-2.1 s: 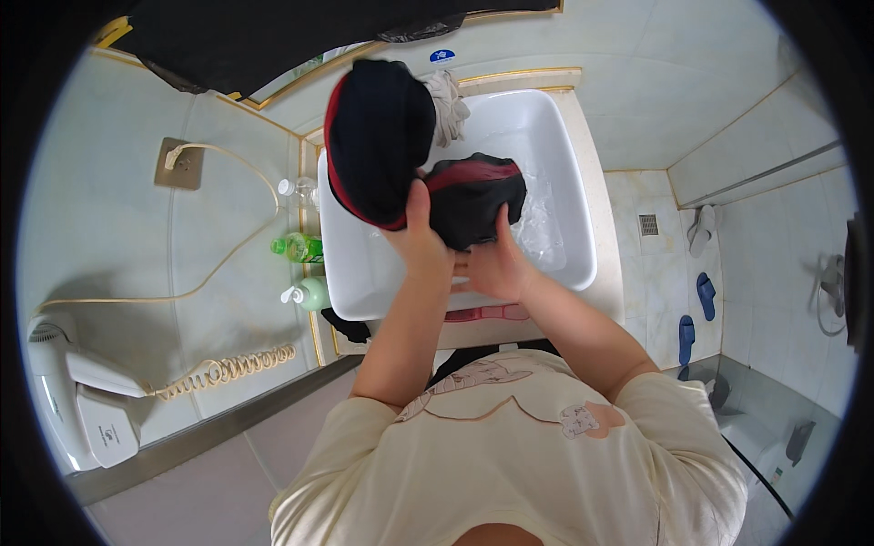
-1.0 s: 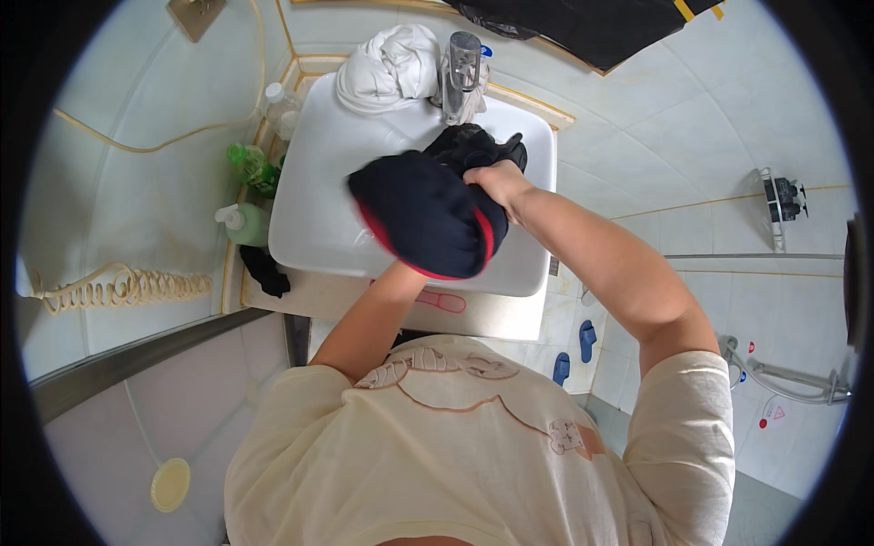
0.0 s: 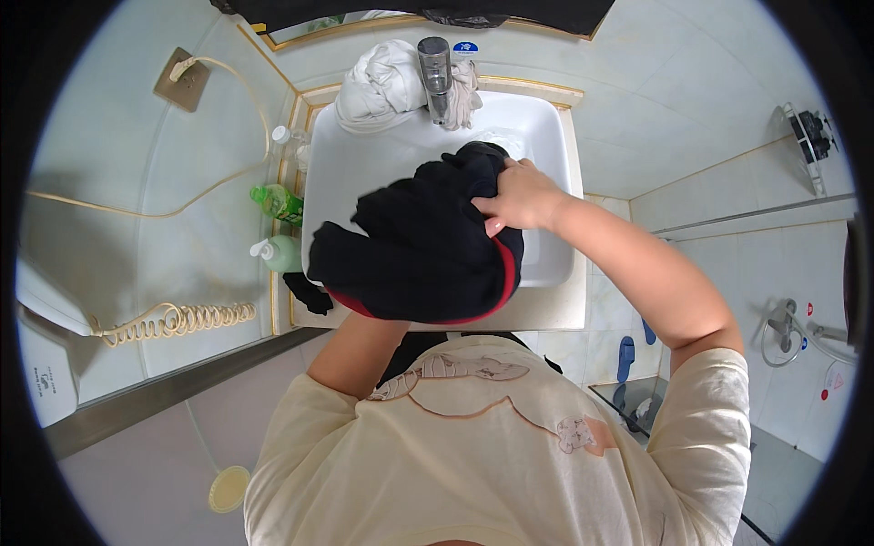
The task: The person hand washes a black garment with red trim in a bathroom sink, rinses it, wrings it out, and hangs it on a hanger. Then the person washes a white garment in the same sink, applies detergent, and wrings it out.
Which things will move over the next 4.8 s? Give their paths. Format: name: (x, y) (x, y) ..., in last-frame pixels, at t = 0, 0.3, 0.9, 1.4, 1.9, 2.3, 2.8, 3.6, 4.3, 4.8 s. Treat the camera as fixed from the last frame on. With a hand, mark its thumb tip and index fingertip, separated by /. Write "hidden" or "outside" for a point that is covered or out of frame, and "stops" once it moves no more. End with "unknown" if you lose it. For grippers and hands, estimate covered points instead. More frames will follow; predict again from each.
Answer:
black garment with red trim: (426, 243) (452, 219) (460, 230) (442, 233) (442, 220) (447, 241) (452, 239) (501, 211) (434, 241) (453, 260)
left hand: (486, 233)/(474, 215) (477, 203)/(478, 176) (465, 217)/(495, 208) (484, 224)/(485, 212) (455, 170)/(481, 175) (507, 206)/(516, 190) (509, 240)/(516, 211) (466, 164)/(442, 129) (467, 200)/(476, 169) (478, 229)/(490, 161)
right hand: (471, 215)/(497, 206) (474, 205)/(503, 198) (511, 158)/(481, 159) (466, 173)/(481, 154) (549, 121)/(489, 120) (483, 164)/(481, 154) (499, 199)/(433, 154) (541, 252)/(531, 229) (436, 263)/(424, 261) (482, 220)/(518, 154)

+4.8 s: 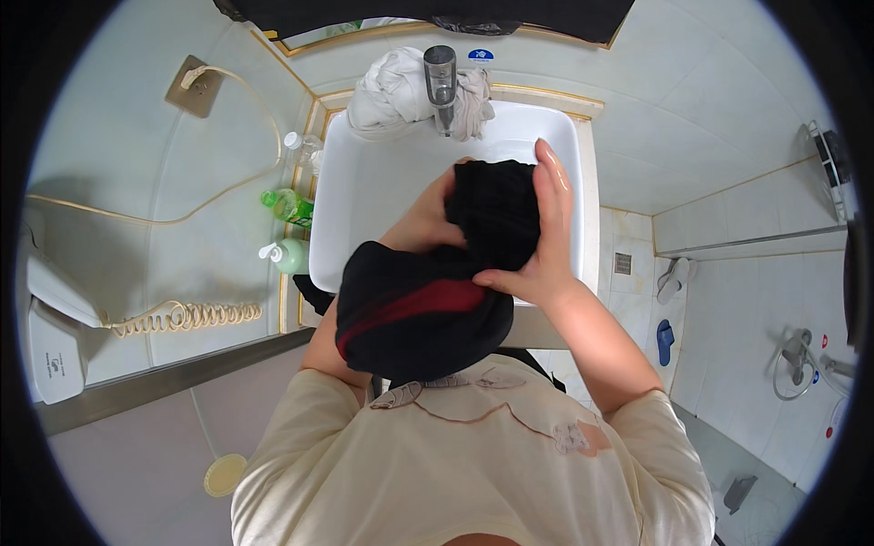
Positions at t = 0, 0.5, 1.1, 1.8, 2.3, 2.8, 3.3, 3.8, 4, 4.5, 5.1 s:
black garment with red trim: (444, 280) (449, 216) (444, 227) (515, 220) (519, 188) (574, 295) (548, 287) (508, 221) (524, 239) (352, 436) outside
left hand: (476, 247)/(494, 177) (481, 210)/(477, 179) (499, 241)/(500, 199) (484, 192)/(459, 150) (575, 308)/(599, 302) (541, 259)/(558, 264) (538, 265)/(546, 269) (533, 295)/(536, 289) (492, 310)/(503, 298) (336, 437)/(276, 424) outside
right hand: (471, 243)/(507, 175) (480, 174)/(496, 176) (521, 216)/(487, 246) (596, 219)/(586, 206) (484, 149)/(477, 161) (436, 175)/(456, 164) (449, 200)/(461, 183) (458, 198)/(468, 183) (477, 194)/(474, 193) (309, 415)/(283, 379) outside

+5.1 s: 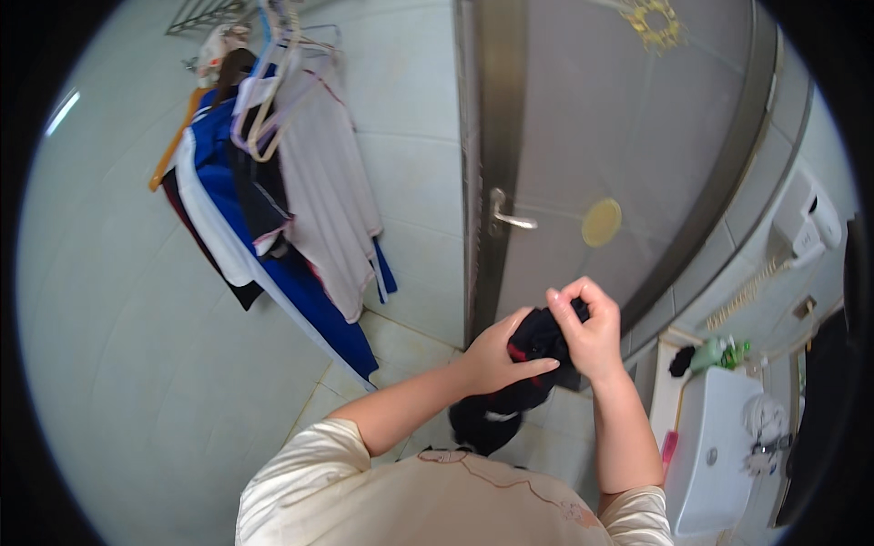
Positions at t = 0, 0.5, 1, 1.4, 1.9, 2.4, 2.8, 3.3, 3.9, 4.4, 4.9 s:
black garment with red trim: (519, 375) (443, 368) (365, 374) (341, 374) (334, 371) (338, 376) (331, 375) (326, 355) (422, 413) (462, 429) (466, 415)
pink clothes hanger: hidden hidden hidden hidden (358, 47) (367, 25) (356, 57) (415, 381) (438, 358) (603, 432) (514, 460)
left hand: (553, 370)/(545, 314) (421, 323)/(410, 308) (365, 336)/(361, 323) (352, 339)/(351, 328) (346, 341)/(347, 328) (351, 346)/(352, 333) (343, 338)/(342, 323) (335, 319)/(341, 304) (421, 374)/(428, 347) (447, 326)/(458, 310) (408, 273)/(421, 256)
right hand: (551, 293)/(560, 306) (429, 278)/(447, 269) (259, 80)/(270, 69) (295, 66)/(307, 60) (347, 37)/(369, 37) (357, 8)/(378, 9) (363, 50)/(396, 41) (407, 373)/(439, 345) (403, 366)/(423, 364) (687, 402)/(682, 361) (524, 464)/(522, 450)

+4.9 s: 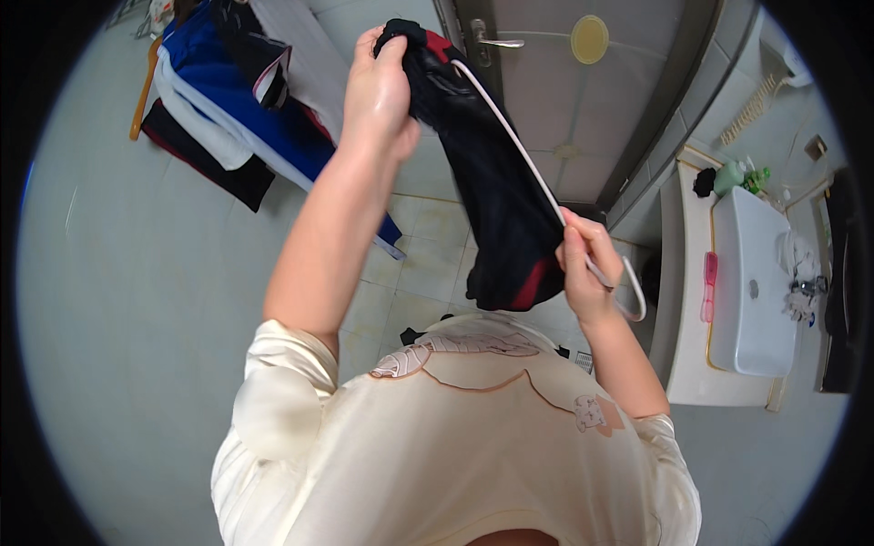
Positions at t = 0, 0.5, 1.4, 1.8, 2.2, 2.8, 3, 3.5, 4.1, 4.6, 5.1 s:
black garment with red trim: (494, 184) (521, 175) (507, 229) (497, 200) (496, 183) (462, 148) (448, 136) (423, 48) (398, 16) (320, 80) (320, 80)
pink clothes hanger: (560, 221) (611, 137) (505, 147) (462, 91) (409, 74) (233, 41) (187, 39) outside outside hidden hidden
left hand: (398, 44)/(407, 32) (422, 59)/(427, 59) (441, 162)/(429, 154) (373, 140)/(357, 148) (347, 110)/(333, 123) (265, 61)/(249, 47) (257, 71)/(206, 70) (262, 66)/(257, 54) (272, 70)/(268, 50) (349, 192)/(345, 179) (488, 261)/(494, 258)
right hand: (572, 224)/(565, 206) (625, 162)/(626, 124) (485, 155)/(492, 159) (576, 143)/(574, 119) (582, 172)/(559, 146) (269, 186)/(274, 136) (198, 183)/(213, 136) (190, 3)/outside outside outside (545, 328)/(545, 330)

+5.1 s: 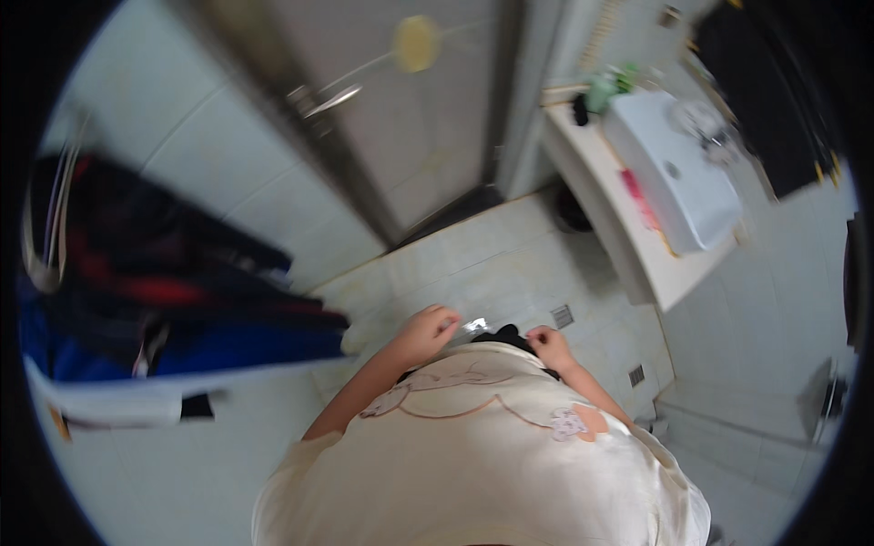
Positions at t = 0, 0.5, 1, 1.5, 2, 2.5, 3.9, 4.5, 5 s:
white garment with green print: (694, 119) (694, 119) (694, 119) (698, 126) (664, 151) (674, 159) (659, 182) stops
left hand: (456, 326)/(458, 319) (639, 203)/(657, 192) (711, 57)/(731, 60) (680, 134)/(689, 122) (644, 152)/(648, 145) (641, 128)/(646, 128) (661, 187)/(671, 165) (631, 180)/(647, 185) (643, 162)/(642, 145)
right hand: (531, 333)/(530, 333) (622, 243)/(618, 240) (701, 185)/(703, 188) (704, 165)/(726, 155) (709, 170)/(730, 177) (698, 198)/(702, 194) (668, 191)/(680, 183) (703, 212)/(702, 221) (649, 174)/(656, 159)

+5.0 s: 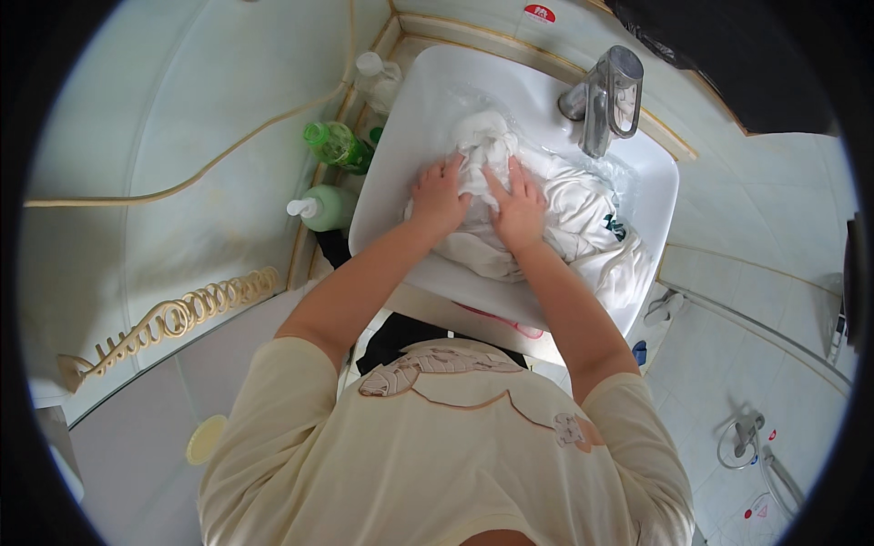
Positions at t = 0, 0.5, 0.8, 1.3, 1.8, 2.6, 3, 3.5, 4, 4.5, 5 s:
white garment with green print: (526, 212) (544, 229) (537, 228) (514, 197) (519, 205) (517, 219) (521, 218) (544, 208) (532, 192) (509, 192) (459, 200)
left hand: (474, 198)/(454, 158) (495, 179)/(506, 186) (502, 177)/(501, 186) (486, 220)/(480, 168) (458, 181)/(469, 153) (514, 213)/(527, 225) (498, 174)/(500, 189) (467, 101)/(466, 111) (510, 221)/(527, 173) (504, 254)/(506, 224) (349, 217)/(325, 187)
right hand: (495, 204)/(490, 169) (505, 167)/(507, 169) (523, 159)/(518, 171) (489, 202)/(504, 162) (502, 246)/(508, 204) (530, 233)/(531, 215) (548, 225)/(569, 202) (644, 231)/(640, 227) (522, 259)/(536, 225) (559, 262)/(562, 233) (391, 139)/(383, 129)

